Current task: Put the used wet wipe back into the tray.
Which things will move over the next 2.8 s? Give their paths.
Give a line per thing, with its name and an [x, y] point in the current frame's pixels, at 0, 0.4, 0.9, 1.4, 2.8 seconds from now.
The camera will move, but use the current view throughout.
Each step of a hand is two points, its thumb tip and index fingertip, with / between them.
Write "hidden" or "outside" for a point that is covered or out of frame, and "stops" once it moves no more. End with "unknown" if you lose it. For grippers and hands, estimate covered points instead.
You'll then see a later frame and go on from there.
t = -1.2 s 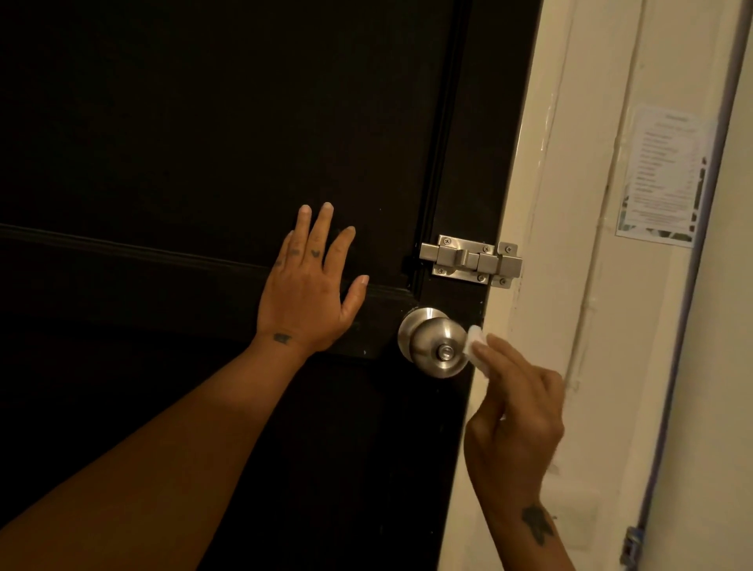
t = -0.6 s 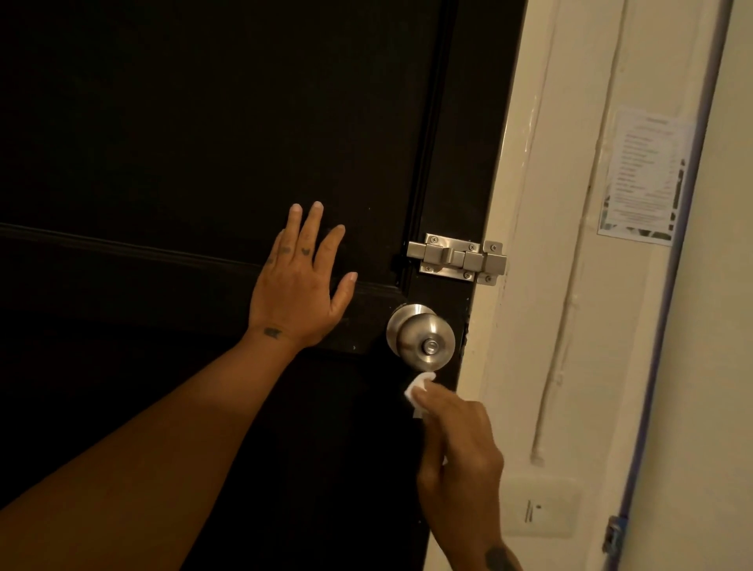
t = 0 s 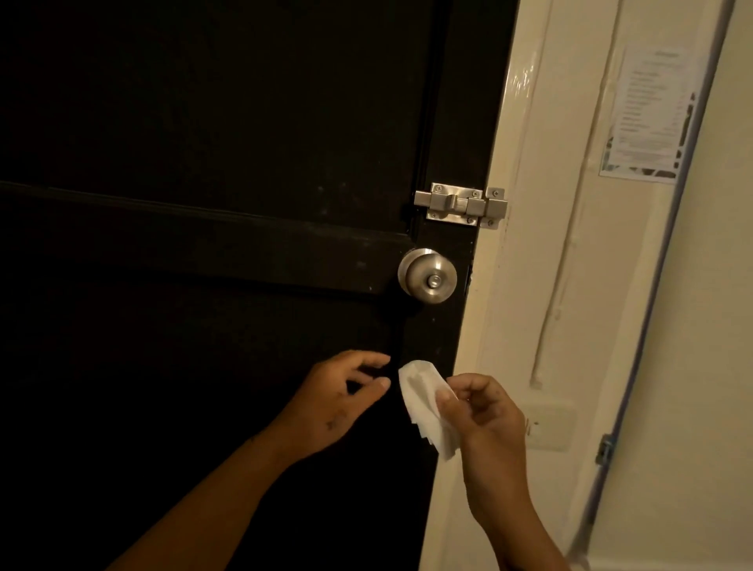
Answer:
white wet wipe: [427, 405] [444, 486] outside outside outside
left hand: [388, 375]/[399, 353] [426, 447]/[432, 464] outside outside outside
right hand: [439, 391]/[444, 386] [460, 463]/[458, 469] outside outside outside

